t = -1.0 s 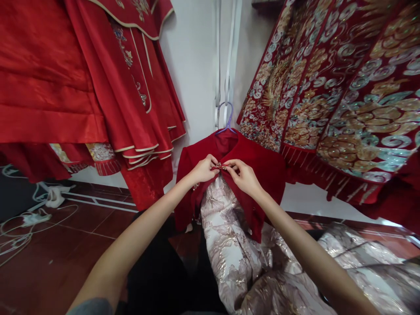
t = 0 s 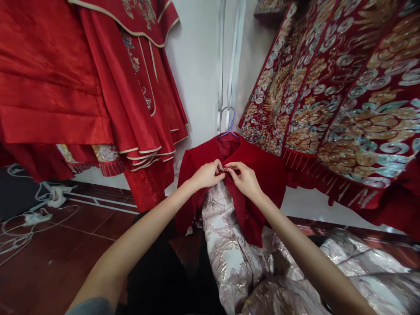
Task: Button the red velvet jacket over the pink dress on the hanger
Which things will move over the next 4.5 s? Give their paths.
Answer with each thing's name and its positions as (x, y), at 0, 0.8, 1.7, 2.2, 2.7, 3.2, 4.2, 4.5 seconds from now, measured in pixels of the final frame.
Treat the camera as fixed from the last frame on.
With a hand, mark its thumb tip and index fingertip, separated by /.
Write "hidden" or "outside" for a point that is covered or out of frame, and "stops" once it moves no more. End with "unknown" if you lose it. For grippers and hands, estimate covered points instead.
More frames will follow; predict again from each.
red velvet jacket: (234, 160) (233, 159) (235, 169) (236, 169) (233, 178) stops
left hand: (224, 176)/(223, 171) (225, 174)/(224, 173) (207, 198)/(208, 187) (214, 202)/(213, 199) (214, 205)/(215, 202) (205, 193)/(204, 183) (206, 189)/(203, 180) (206, 187)/(203, 181)
right hand: (230, 170)/(225, 167) (227, 171)/(228, 165) (240, 190)/(246, 182) (247, 189)/(251, 180) (216, 197)/(219, 190) (214, 189)/(212, 184) (211, 185)/(209, 182) (210, 184)/(208, 181)

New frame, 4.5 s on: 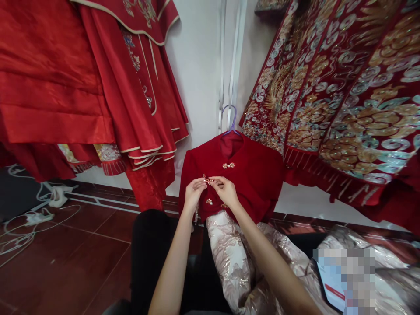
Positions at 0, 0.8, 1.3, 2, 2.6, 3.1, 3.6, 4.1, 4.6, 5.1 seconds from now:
left hand: (207, 186)/(204, 180) (207, 183)/(205, 179) (206, 198)/(204, 191) (207, 209)/(210, 205) (210, 209)/(210, 205) (209, 208)/(210, 205) (197, 201)/(199, 198) (210, 210)/(211, 206) (212, 208)/(211, 206) (214, 209)/(212, 205)
right hand: (212, 183)/(209, 180) (210, 180)/(207, 179) (222, 190)/(221, 190) (223, 215)/(225, 209) (213, 204)/(211, 202) (213, 203)/(211, 202) (238, 191)/(235, 188) (222, 207)/(221, 207) (216, 209)/(217, 205) (216, 209)/(217, 206)

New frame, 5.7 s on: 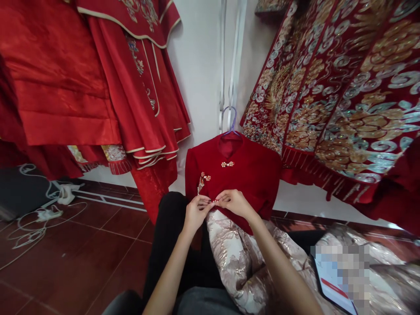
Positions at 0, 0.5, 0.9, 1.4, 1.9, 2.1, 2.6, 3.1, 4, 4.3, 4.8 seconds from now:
red velvet jacket: (232, 176) (232, 174) (231, 173) (235, 173) (236, 174) (236, 173) (240, 176) (240, 174) (242, 150) (244, 153) (209, 204)
pink brocade dress: (236, 251) (236, 251) (236, 251) (236, 251) (236, 251) (236, 251) (236, 251) (236, 251) (236, 251) (236, 251) (246, 233)
left hand: (215, 205)/(210, 202) (203, 181)/(206, 180) (203, 178)/(205, 176) (211, 177)/(212, 178) (205, 173)/(203, 174) (212, 172)/(213, 169) (236, 167)/(235, 166) (229, 160)/(228, 158) (203, 151)/(207, 149) (198, 155)/(200, 155) (203, 154)/(201, 156)
right hand: (216, 204)/(217, 201) (225, 205)/(224, 202) (222, 205)/(221, 202) (226, 205)/(225, 202) (225, 206)/(225, 202) (226, 206)/(226, 203) (227, 207)/(225, 205) (232, 194)/(232, 194) (268, 157)/(268, 155) (272, 155)/(271, 158) (275, 153)/(274, 152)

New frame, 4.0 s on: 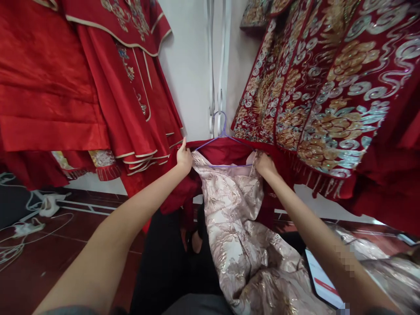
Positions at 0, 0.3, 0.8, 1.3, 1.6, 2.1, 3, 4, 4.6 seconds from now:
red velvet jacket: (230, 152) (231, 154) (197, 206) stops
left hand: (194, 155)/(198, 153) (189, 158)/(192, 158) (195, 157)/(192, 160) (179, 176)/(178, 182) (190, 167)/(194, 169) (199, 157)/(202, 160) (195, 164)/(197, 165) (182, 158)/(183, 157) (193, 181)/(196, 178)
right hand: (258, 159)/(257, 157) (261, 157)/(261, 160) (263, 154)/(263, 154) (270, 169)/(270, 171) (272, 179)/(273, 179) (280, 180)/(278, 176) (251, 152)/(250, 152) (259, 148)/(253, 150) (260, 173)/(257, 174)

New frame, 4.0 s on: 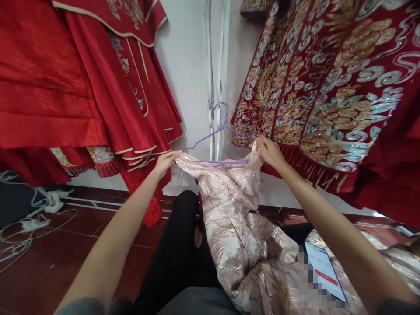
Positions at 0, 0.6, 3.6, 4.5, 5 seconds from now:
red velvet jacket: (199, 199) (199, 199) (226, 157) (217, 150) (220, 154)
pink brocade dress: (236, 232) (236, 230) (239, 245) stops
left hand: (181, 153)/(182, 152) (192, 176)/(195, 173) (187, 153)/(184, 154) (192, 151)/(188, 148) (190, 151)/(187, 148)
right hand: (259, 142)/(252, 144) (260, 167)/(257, 169) (266, 150)/(268, 151) (275, 149)/(272, 142) (273, 158)/(274, 150)

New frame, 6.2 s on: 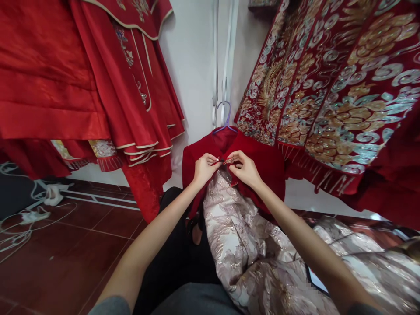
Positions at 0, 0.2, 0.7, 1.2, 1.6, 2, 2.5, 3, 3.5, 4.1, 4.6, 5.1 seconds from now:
red velvet jacket: (234, 151) (234, 149) (235, 150) (235, 148) (235, 153) (234, 160) (235, 168) (235, 168) (235, 169) (235, 168) (233, 172) (232, 173)
pink brocade dress: (241, 239) (241, 239) (241, 239) (241, 239) (241, 239) (241, 239) (241, 239) (241, 239) (241, 239) (241, 239) (241, 239) (247, 253)
left hand: (221, 164)/(217, 161) (220, 164)/(218, 161) (224, 165)/(223, 165) (224, 165)/(225, 166) (220, 171)/(224, 162) (224, 182)/(229, 175) (211, 184)/(212, 181) (205, 179)/(200, 174) (207, 177)/(205, 174) (208, 189)/(202, 175) (204, 199)/(206, 194) (239, 226)/(241, 213)
right hand: (230, 167)/(229, 160) (226, 163)/(225, 159) (228, 162)/(226, 159) (227, 162)/(228, 158) (226, 180)/(228, 158) (256, 175)/(255, 169) (208, 177)/(212, 171) (210, 177)/(209, 172) (208, 176)/(206, 172) (217, 176)/(212, 172) (224, 199)/(226, 195) (225, 199)/(223, 194)

